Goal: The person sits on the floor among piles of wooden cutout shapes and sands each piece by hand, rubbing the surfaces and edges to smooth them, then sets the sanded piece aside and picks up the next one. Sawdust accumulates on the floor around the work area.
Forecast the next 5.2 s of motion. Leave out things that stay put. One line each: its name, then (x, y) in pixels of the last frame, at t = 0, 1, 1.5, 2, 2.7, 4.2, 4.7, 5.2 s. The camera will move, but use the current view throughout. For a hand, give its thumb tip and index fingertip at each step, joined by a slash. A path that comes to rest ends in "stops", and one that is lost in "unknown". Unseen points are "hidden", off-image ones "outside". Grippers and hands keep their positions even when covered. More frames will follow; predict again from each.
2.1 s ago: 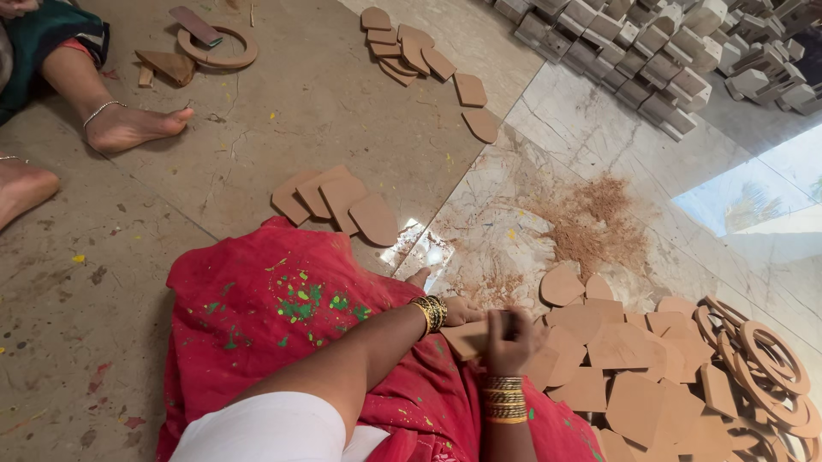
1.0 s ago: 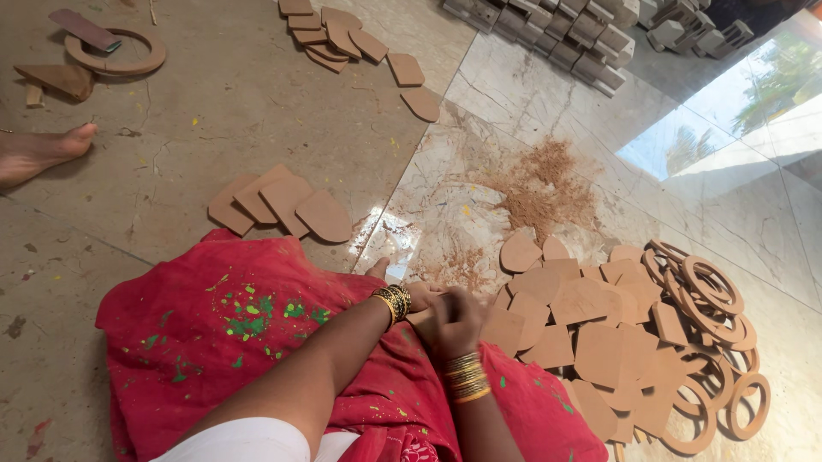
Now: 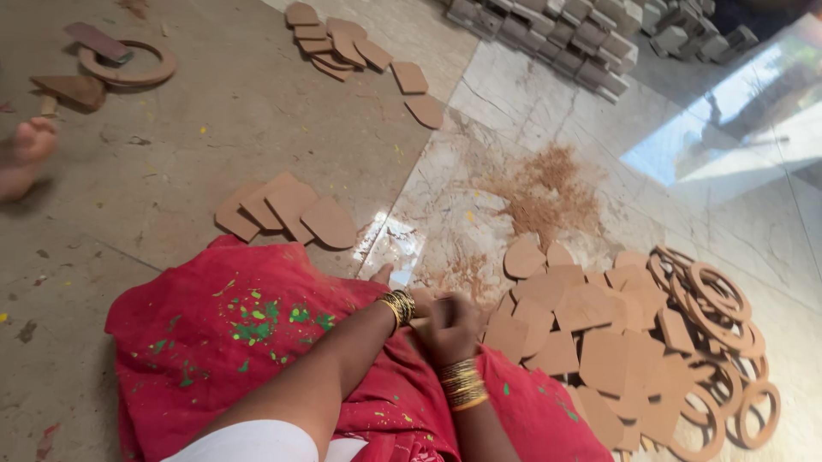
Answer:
wooden cutout with clipped corners: (421, 322) (419, 307) (416, 307) (415, 309) (357, 229) (301, 214) stops
dark sandpaper piece: (444, 312) (430, 321) (430, 320) (429, 323) (459, 325) (517, 307) (506, 309) hidden
left hand: (461, 307)/(470, 310) (445, 330)/(456, 324) (442, 331)/(451, 326) (449, 326)/(459, 324) (355, 224)/(334, 208) (428, 309)/(427, 300) (415, 351)/(400, 356) (445, 301)/(443, 309)
right hand: (440, 303)/(457, 295) (419, 315)/(438, 307) (423, 312)/(439, 304) (415, 317)/(434, 306) (470, 303)/(484, 299) (498, 294)/(515, 283) (486, 313)/(511, 310) (473, 333)/(524, 326)

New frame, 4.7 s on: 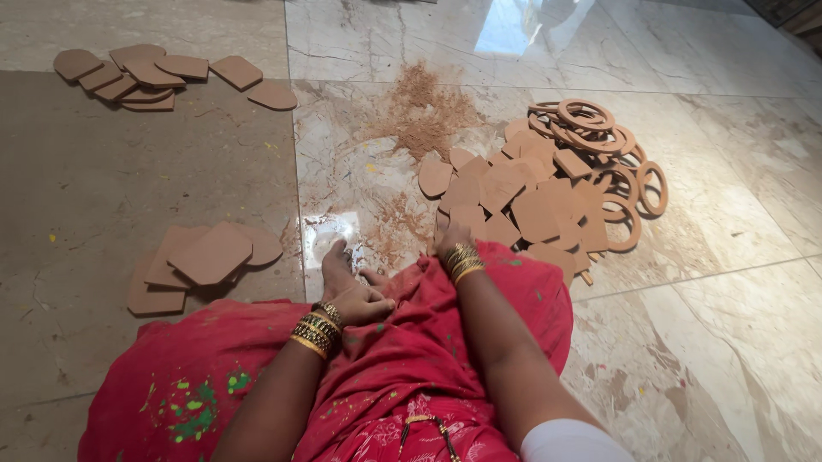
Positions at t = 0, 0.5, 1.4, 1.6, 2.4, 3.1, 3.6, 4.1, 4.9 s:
arch-shaped wooden cutout: hidden hidden (386, 253) (395, 260) (391, 271) (378, 262) (382, 267) (387, 267) (395, 267)
dark sandpaper piece: (442, 223) hidden hidden (425, 221) hidden hidden hidden hidden hidden
left hand: (391, 302)/(382, 315) (390, 248)/(393, 255) (387, 257)/(388, 250) (381, 256)/(388, 248) (390, 278)/(391, 272) (384, 267)/(384, 261) (371, 249)/(381, 243) (365, 245)/(376, 238) (395, 277)/(395, 270)
right hand: (428, 237)/(447, 222) (430, 259)/(465, 228) (394, 252)/(391, 237) (410, 222)/(415, 207) (380, 227)/(388, 247) (367, 238)/(375, 233) (371, 226)/(371, 245) (365, 228)/(368, 244) (394, 230)/(394, 226)

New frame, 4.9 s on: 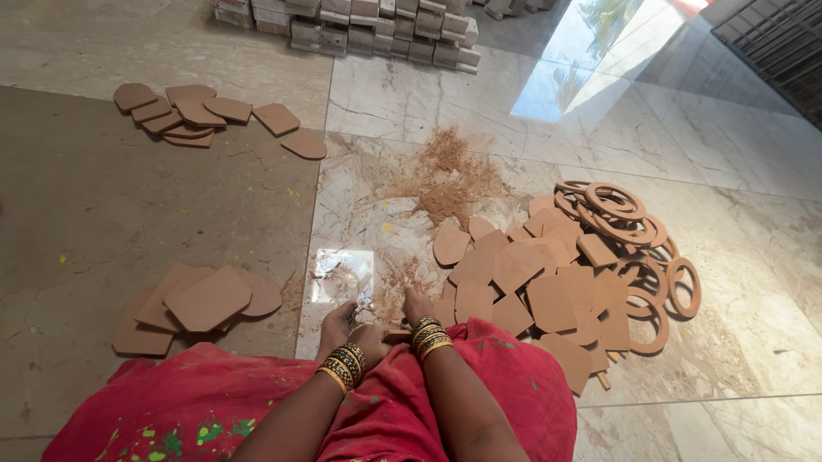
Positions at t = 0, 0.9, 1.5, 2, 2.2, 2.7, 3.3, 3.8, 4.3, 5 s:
arch-shaped wooden cutout: (397, 335) hidden hidden (386, 330) (389, 330) (395, 333) (397, 329) (381, 312) (391, 314) (382, 316)
left hand: (396, 346)/(397, 337) (358, 292)/(378, 294) (366, 306)/(382, 301) (390, 335)/(391, 331) (353, 299)/(374, 299) (395, 340)/(399, 332) (394, 337)/(394, 332) (376, 311)/(375, 305) (391, 332)/(397, 311) (386, 327)/(401, 317)
right hand: (403, 293)/(403, 288) (369, 300)/(379, 317) (371, 297)/(379, 314) (384, 288)/(387, 305) (366, 294)/(374, 313) (393, 290)/(397, 301) (404, 288)/(400, 307) (420, 278)/(404, 296) (416, 275)/(407, 283) (387, 273)/(388, 289)

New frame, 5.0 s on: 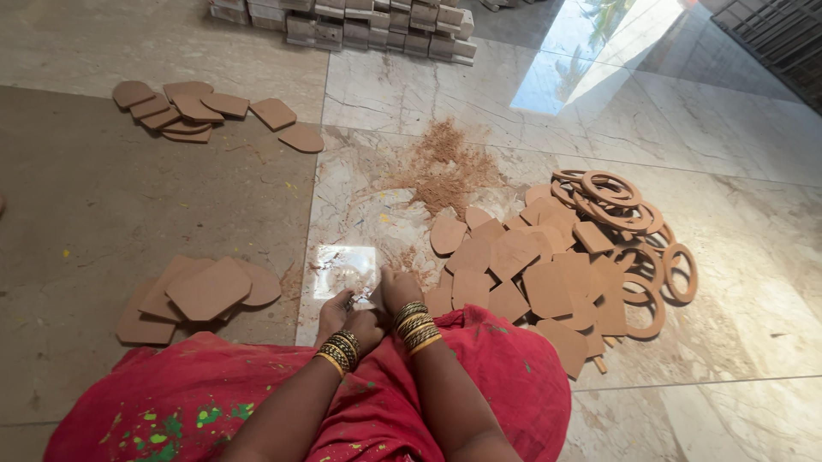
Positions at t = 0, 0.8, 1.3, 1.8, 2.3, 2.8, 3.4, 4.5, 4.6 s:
arch-shaped wooden cutout: (379, 305) (376, 299) (388, 301) (367, 291) (366, 296) (362, 298) (370, 306) (370, 307) (360, 306)
dark sandpaper piece: hidden hidden (435, 293) (393, 275) (379, 289) (382, 284) (395, 286) (397, 282) (381, 297)
left hand: (383, 316)/(398, 306) (364, 294)/(386, 296) (376, 307)/(382, 300) (350, 283)/(353, 274) (354, 290)/(357, 286) (351, 288)/(363, 284) (358, 296)/(369, 292) (364, 294)/(375, 291) (359, 291)/(369, 286)
right hand: (384, 263)/(386, 279) (383, 266)/(387, 272) (458, 276)/(435, 276) (395, 289)/(393, 264) (382, 299)/(378, 282) (385, 312)/(383, 291) (399, 297)/(399, 281) stops

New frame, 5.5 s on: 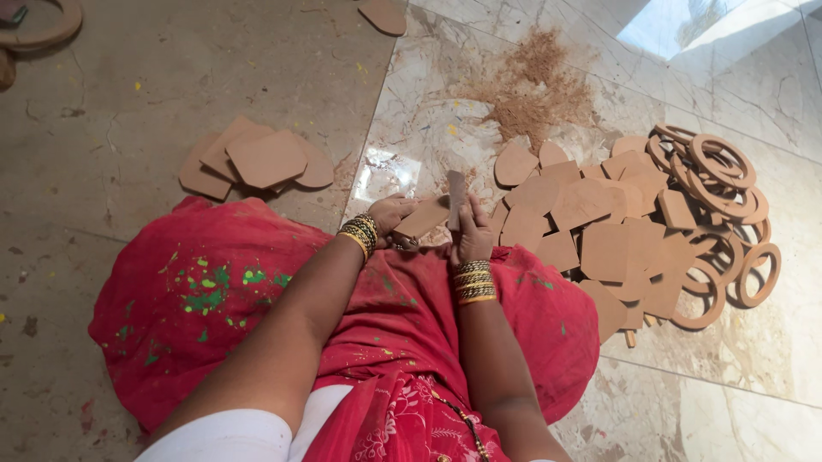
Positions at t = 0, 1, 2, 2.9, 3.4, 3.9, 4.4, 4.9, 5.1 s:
arch-shaped wooden cutout: (423, 218) (415, 220) (260, 162) (251, 161) stops
arch-shaped wooden cutout: (523, 228) (523, 228) (523, 228) (523, 228) (431, 235) (436, 234) (443, 243) (432, 245) (431, 243)
dark sandpaper piece: (456, 200) (432, 212) (466, 222) (529, 225) (448, 215) (461, 201) (460, 206) (446, 210) (417, 210)
left hand: (415, 202)/(424, 201) (413, 203)/(421, 202) (313, 196)/(300, 157) (396, 199)/(394, 172) (421, 247)/(423, 239) (429, 237)/(431, 233) (429, 249)/(442, 240) (419, 252)/(430, 243) (419, 248)/(421, 246)
right hand: (454, 212)/(456, 197) (446, 216)/(445, 205) (471, 220)/(457, 209) (514, 231)/(541, 228) (428, 225)/(443, 192) (444, 196)/(461, 183) (439, 197)/(453, 199) (429, 200)/(453, 202) (404, 212)/(427, 203)

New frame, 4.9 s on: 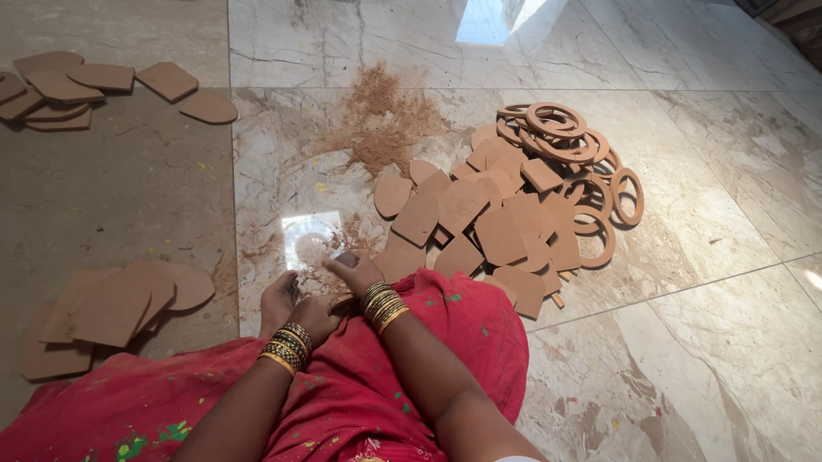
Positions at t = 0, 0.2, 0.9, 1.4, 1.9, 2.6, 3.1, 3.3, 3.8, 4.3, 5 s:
arch-shaped wooden cutout: (340, 303) (339, 301) (336, 295) (333, 295) (334, 301) (328, 290) (335, 291) (333, 292) (329, 294) (331, 291) (324, 283)
dark sandpaper piece: (344, 262) (316, 275) (338, 261) (338, 275) (328, 271) (340, 249) (337, 251) (327, 258) (336, 259) (347, 252) (356, 274)
left hand: (339, 311)/(347, 297) (338, 307)/(340, 304) (337, 302)/(335, 301) (337, 303)/(340, 299) (341, 300)/(340, 295) (337, 294)/(340, 281) (342, 295)/(345, 282) (344, 296)/(349, 287) (339, 298)/(344, 287) (337, 299)/(343, 286) (328, 280)/(322, 269)
right hand: (322, 261)/(349, 251) (301, 283)/(325, 263) (320, 255)/(331, 266) (322, 255)/(332, 271) (316, 254)/(335, 262) (324, 238)/(342, 246) (323, 243)/(334, 253) (314, 258)/(332, 258) (326, 252)/(340, 262) (336, 241)/(346, 252) (354, 235)/(349, 255)

